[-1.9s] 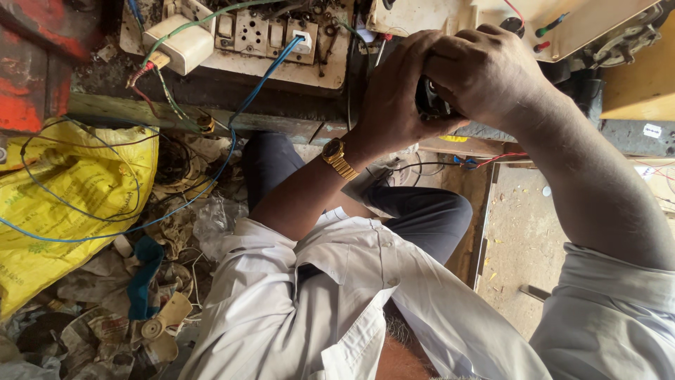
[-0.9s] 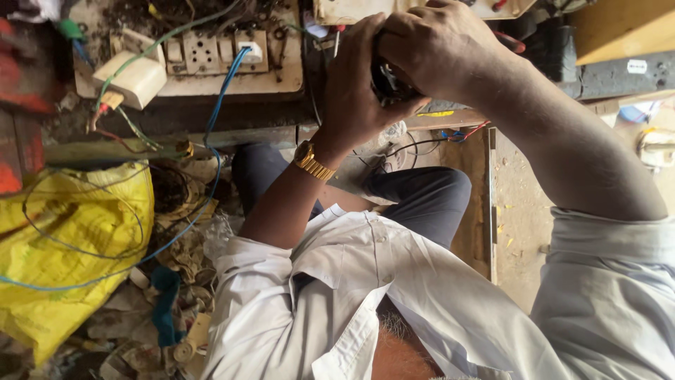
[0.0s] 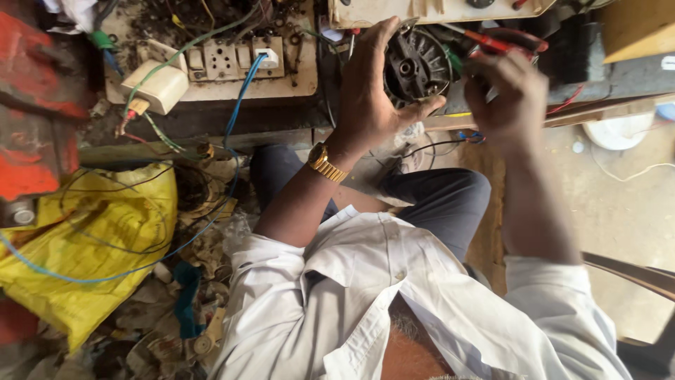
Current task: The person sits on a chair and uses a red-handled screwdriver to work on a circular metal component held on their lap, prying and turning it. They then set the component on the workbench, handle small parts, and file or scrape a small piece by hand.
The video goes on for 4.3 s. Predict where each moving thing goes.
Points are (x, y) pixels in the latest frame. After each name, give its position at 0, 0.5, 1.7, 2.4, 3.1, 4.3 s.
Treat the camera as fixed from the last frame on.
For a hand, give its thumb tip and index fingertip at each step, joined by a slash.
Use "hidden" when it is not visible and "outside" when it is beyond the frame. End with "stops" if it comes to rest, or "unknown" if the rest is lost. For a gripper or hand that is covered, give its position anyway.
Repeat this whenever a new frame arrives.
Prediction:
black round perforated component: (413, 65) (390, 66) (391, 90) (396, 93) (399, 104) (421, 189)
left hand: (441, 98)/(387, 19) (419, 99)/(372, 15) (406, 132)/(385, 49) (406, 132)/(386, 49) (404, 139)/(397, 81) (416, 241)/(423, 151)
right hand: (469, 74)/(468, 65) (440, 75)/(444, 61) (399, 94)/(406, 88) (398, 95)/(401, 81) (400, 101)/(406, 94) (423, 199)/(424, 206)

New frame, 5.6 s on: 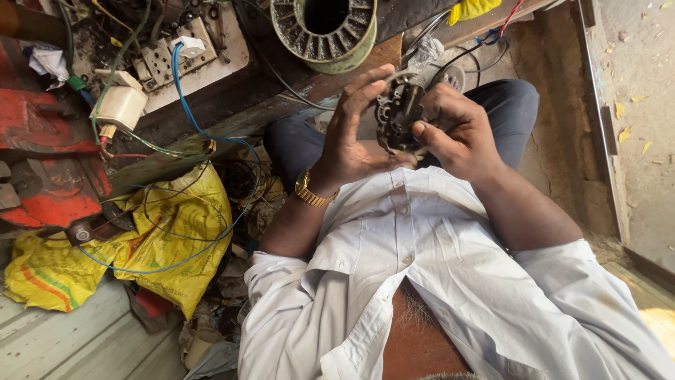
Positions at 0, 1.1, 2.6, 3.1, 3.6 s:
black round perforated component: (407, 114) (448, 83) (437, 95) (432, 96) (444, 83)
silver metal motor end bracket: (386, 111) outside stops
left hand: (413, 168)/(381, 84) (358, 36)/outside unknown
right hand: (415, 129)/(428, 130) (460, 89)/(463, 99) (434, 107)/(442, 111) (430, 110)/(440, 114) (448, 89)/(466, 96)

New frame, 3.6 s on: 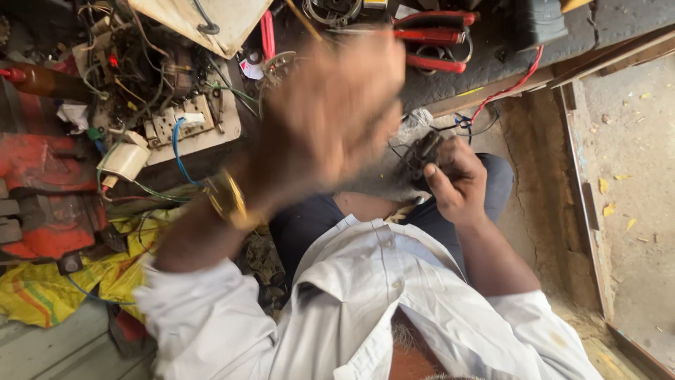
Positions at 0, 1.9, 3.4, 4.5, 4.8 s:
black round perforated component: (422, 158) (349, 177) (364, 100) (359, 119) (359, 118)
flat metal file: hidden hidden (479, 141) (397, 136) (390, 134)
left hand: (401, 103)/(385, 38) (345, 200)/(352, 167) (368, 119)/(361, 88) (370, 131)/(359, 107) (372, 137)/(361, 107)
right hand: (425, 165)/(441, 172) (476, 35)/(479, 19) (448, 141)/(453, 132) (414, 163)/(399, 134) (408, 155)/(395, 129)

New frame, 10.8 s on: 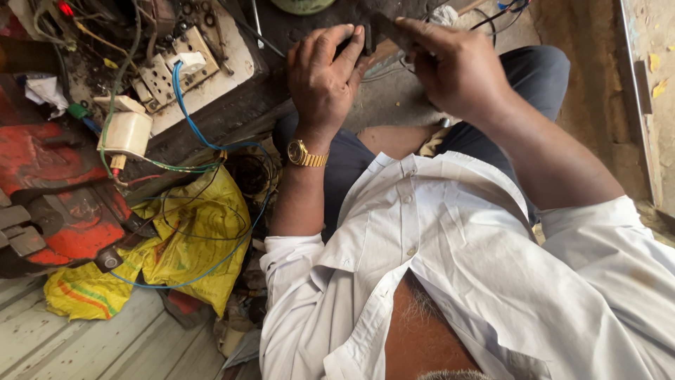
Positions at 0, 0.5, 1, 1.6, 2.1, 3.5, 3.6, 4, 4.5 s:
right hand: (420, 56)/(400, 22) (419, 50)/(400, 18) (421, 55)/(401, 22) (419, 60)/(394, 27) (419, 57)/(399, 22) (423, 58)/(399, 22) (421, 61)/(397, 27) (421, 67)/(393, 31) (421, 72)/(398, 34)

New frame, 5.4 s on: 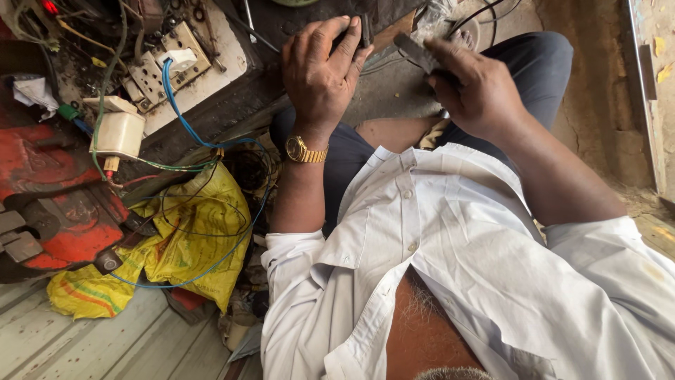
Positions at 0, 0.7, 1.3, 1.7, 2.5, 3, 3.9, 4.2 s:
black round perforated component: (358, 32) (356, 30) (372, 25) (388, 17) (389, 23) (380, 30) (373, 31) (372, 31)
flat metal file: (420, 56) (443, 39) (425, 19) (424, 9) (426, 27) (418, 30) (411, 18) (411, 24)
left hand: (371, 46)/(357, 19) (368, 44)/(355, 17) (392, 30)/(371, 3) (401, 30)/(384, 2) (397, 34)/(384, 7) (385, 41)/(373, 17) (378, 42)/(368, 19) (377, 42)/(368, 20)
right hand: (435, 81)/(432, 46) (445, 39)/(447, 2) (449, 40)/(429, 19) (458, 27)/(434, 5) (460, 25)/(436, 7) (449, 38)/(428, 16) (454, 34)/(428, 12) (453, 27)/(430, 4)

